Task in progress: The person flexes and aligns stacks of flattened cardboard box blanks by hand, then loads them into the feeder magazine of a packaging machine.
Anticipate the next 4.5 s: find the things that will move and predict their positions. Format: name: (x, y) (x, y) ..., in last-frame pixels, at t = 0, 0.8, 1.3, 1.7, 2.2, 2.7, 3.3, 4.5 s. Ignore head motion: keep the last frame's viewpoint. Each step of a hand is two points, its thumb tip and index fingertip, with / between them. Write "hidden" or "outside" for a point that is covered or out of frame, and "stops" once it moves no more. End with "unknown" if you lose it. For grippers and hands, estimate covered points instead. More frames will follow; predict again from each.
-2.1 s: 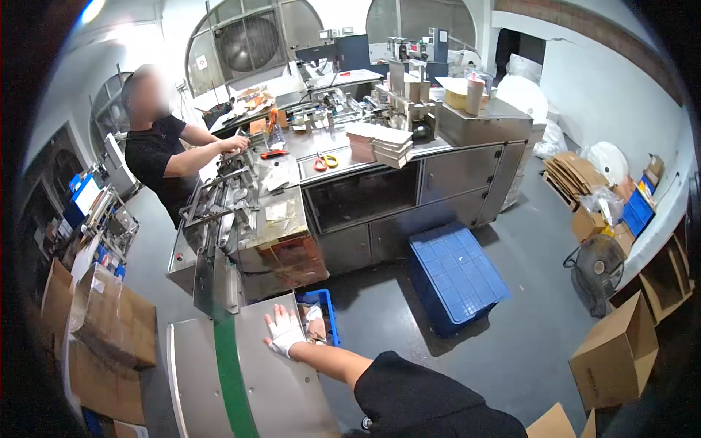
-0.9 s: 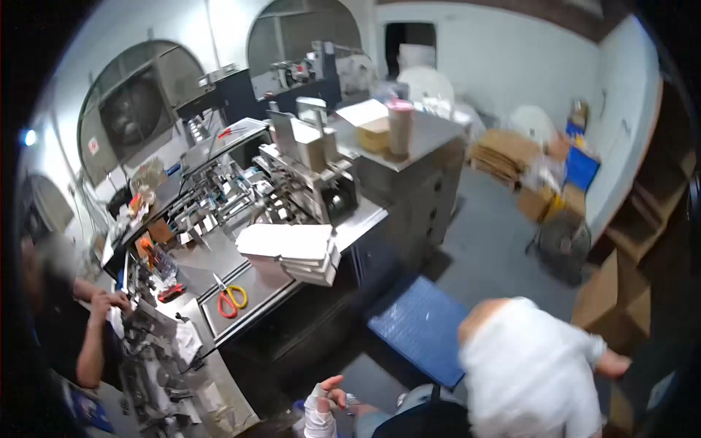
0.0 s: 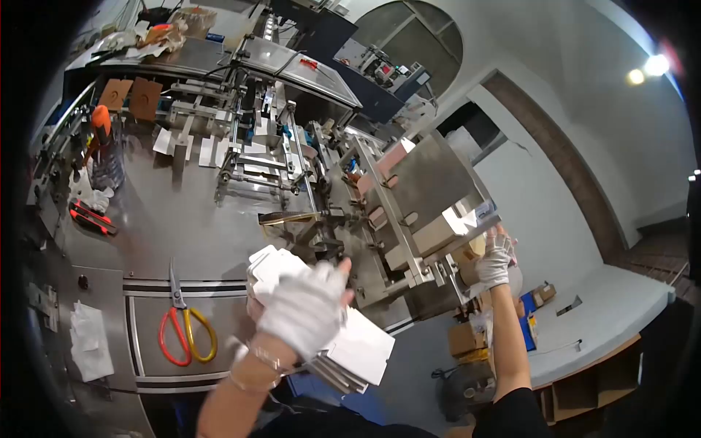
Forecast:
stack of flat cardboard box blanks: (436, 224) (438, 213) (459, 189) (470, 160) (511, 164) (327, 288) (338, 301) (338, 301)
stack of flat cardboard box blanks: hidden hidden hidden hidden hidden (434, 231) (431, 229) (529, 141)
left hand: (348, 299)/(343, 267) (343, 307)/(347, 280) (343, 307)/(344, 280) (344, 306)/(344, 283) (273, 137)/(360, 139) (270, 248)/(266, 242) (291, 264)/(281, 228) (333, 226)/(303, 151)
right hand: (470, 256)/(490, 224) (475, 220)/(497, 198) (486, 215)/(507, 195) (495, 196)/(517, 180) (583, 290)/(597, 276) (411, 344)/(410, 329) (435, 240)/(432, 222) (544, 182)/(572, 179)

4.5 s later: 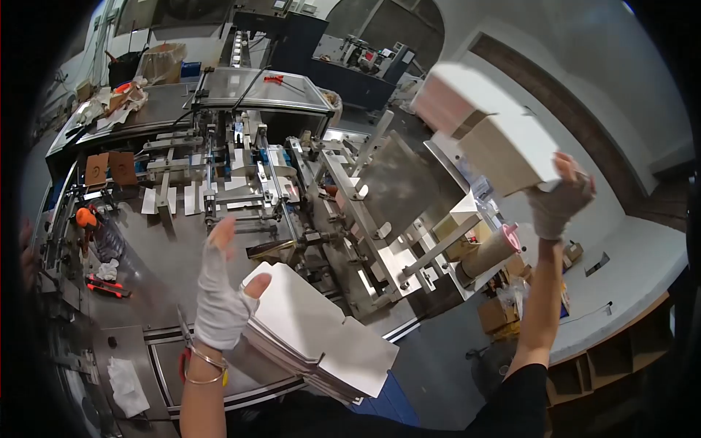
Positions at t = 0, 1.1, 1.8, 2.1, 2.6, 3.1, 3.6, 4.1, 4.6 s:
stack of flat cardboard box blanks: (487, 129) (311, 312) stops
stack of flat cardboard box blanks: hidden (394, 259) (414, 237) (446, 167) (407, 245) (304, 306) (302, 306) (310, 307) (346, 267)
left hand: (272, 280)/(231, 217) (249, 286)/(225, 249) (249, 286)/(224, 253) (248, 286)/(223, 253) (220, 213)/(228, 141) (228, 240)/(239, 226) (219, 236)/(240, 226) (217, 231)/(241, 223) (207, 261)/(237, 193)
right hand: (523, 169)/(558, 161) (403, 250)/(396, 239) (428, 239)/(427, 219) (486, 191)/(493, 172) (495, 295)/(506, 285) (395, 382)/(375, 342) (393, 350)/(369, 337) (406, 365)/(394, 342) (449, 310)/(429, 291)

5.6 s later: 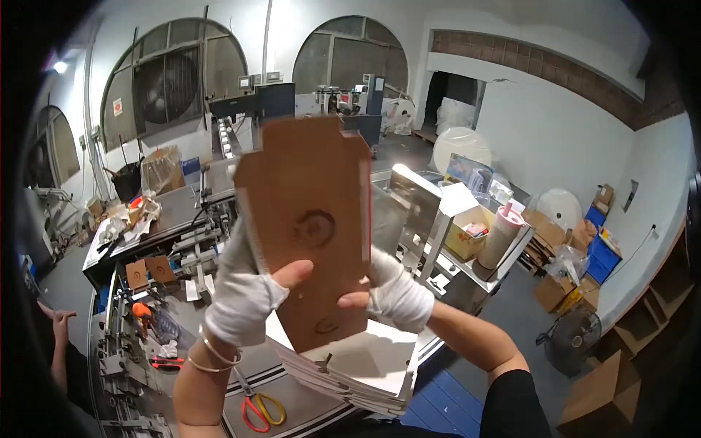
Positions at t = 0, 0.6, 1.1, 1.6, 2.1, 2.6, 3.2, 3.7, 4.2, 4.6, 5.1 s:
stack of flat cardboard box blanks: (312, 232) (319, 253) (281, 258) (281, 271) (302, 264) (291, 331) (294, 256) (286, 249) (302, 230) (303, 238) (299, 266)
left hand: (309, 278)/(277, 208) (316, 279)/(294, 228) (277, 256)/(260, 225) (225, 257)/(238, 223) (315, 294)/(274, 256) (256, 297)/(248, 258) (279, 288)/(252, 237) (171, 285)/(219, 233) (259, 290)/(241, 167) (295, 261)/(244, 226) (305, 297)/(264, 250)
right hand: (346, 295)/(342, 231) (323, 215)/(309, 174) (262, 203)/(270, 144) (285, 268)/(274, 204) (335, 292)/(348, 218) (353, 351)/(327, 279) (355, 303)/(392, 146) (335, 245)/(329, 226) (318, 258)/(323, 205) (303, 266)/(312, 185) (310, 308)/(293, 243)

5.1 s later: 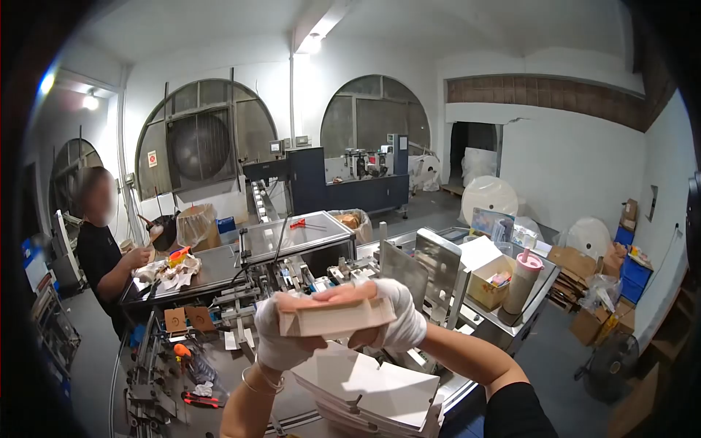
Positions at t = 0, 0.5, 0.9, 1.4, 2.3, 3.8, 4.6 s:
stack of flat cardboard box blanks: (334, 318) (327, 308) (331, 291) (333, 302) (337, 303) (338, 299) (429, 248)
left hand: (339, 340)/(308, 306) (308, 332)/(290, 298) (332, 313)/(282, 267) (329, 286)/(293, 230) (371, 375)/(323, 342) (367, 374)/(324, 347) (395, 238)/(409, 234)
right hand: (342, 348)/(330, 301) (327, 345)/(336, 294) (331, 317)/(347, 267) (342, 330)/(333, 291) (334, 310)/(313, 309) (336, 305)/(318, 314) (471, 276)/(476, 258)

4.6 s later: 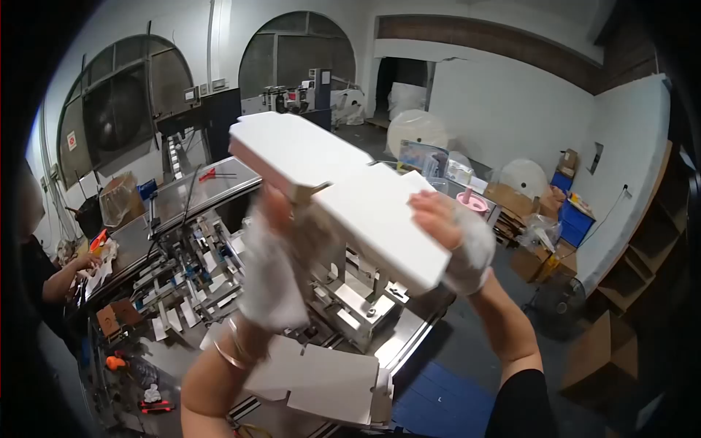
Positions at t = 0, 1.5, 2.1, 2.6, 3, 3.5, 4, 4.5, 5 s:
stack of flat cardboard box blanks: (340, 197) (303, 374) stops
left hand: (276, 193)/(305, 181) (263, 231)/(261, 226) (292, 248)/(295, 252) (296, 253)/(296, 256) (296, 254)/(295, 257) (302, 259)/(299, 260) (301, 260)/(299, 262) (302, 247)/(302, 251) (296, 261)/(294, 259)
right hand: (405, 238)/(414, 215) (402, 275)/(396, 264) (390, 294)/(383, 290) (380, 296)/(374, 290) (386, 301)/(381, 295) (385, 289)/(382, 288) (382, 290)/(377, 289) (376, 283)/(374, 289) (384, 289)/(381, 294)

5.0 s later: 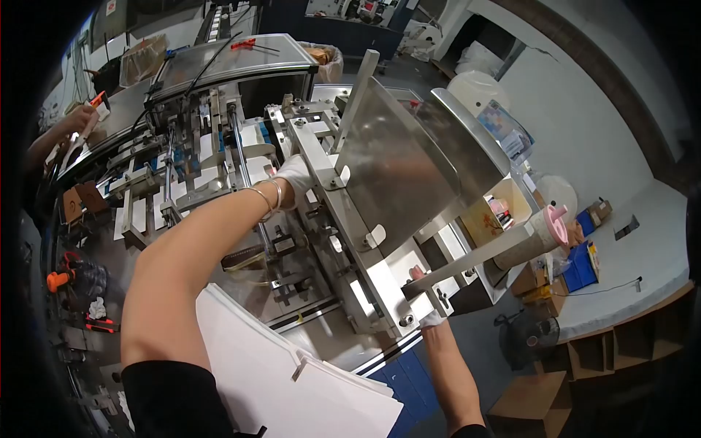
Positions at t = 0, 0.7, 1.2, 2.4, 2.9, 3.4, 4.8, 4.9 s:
stack of flat cardboard box blanks: (285, 385) (285, 385) (285, 385) (285, 385) (285, 385) (285, 385) (296, 363) (271, 402)
left hand: (316, 184)/(315, 181) (254, 207)/(267, 184) (197, 287)/(217, 244) (300, 189)/(304, 185) (283, 189)/(285, 189) (175, 251)/(181, 195) (186, 356)/(127, 324) (173, 367)/(112, 325)
right hand: (419, 274)/(412, 276) (412, 278)/(408, 272) (413, 281)/(408, 272) (413, 302)/(412, 283) (417, 287)/(412, 276) (468, 379)/(465, 352) (195, 334)/(209, 306) (158, 427)/(164, 369)

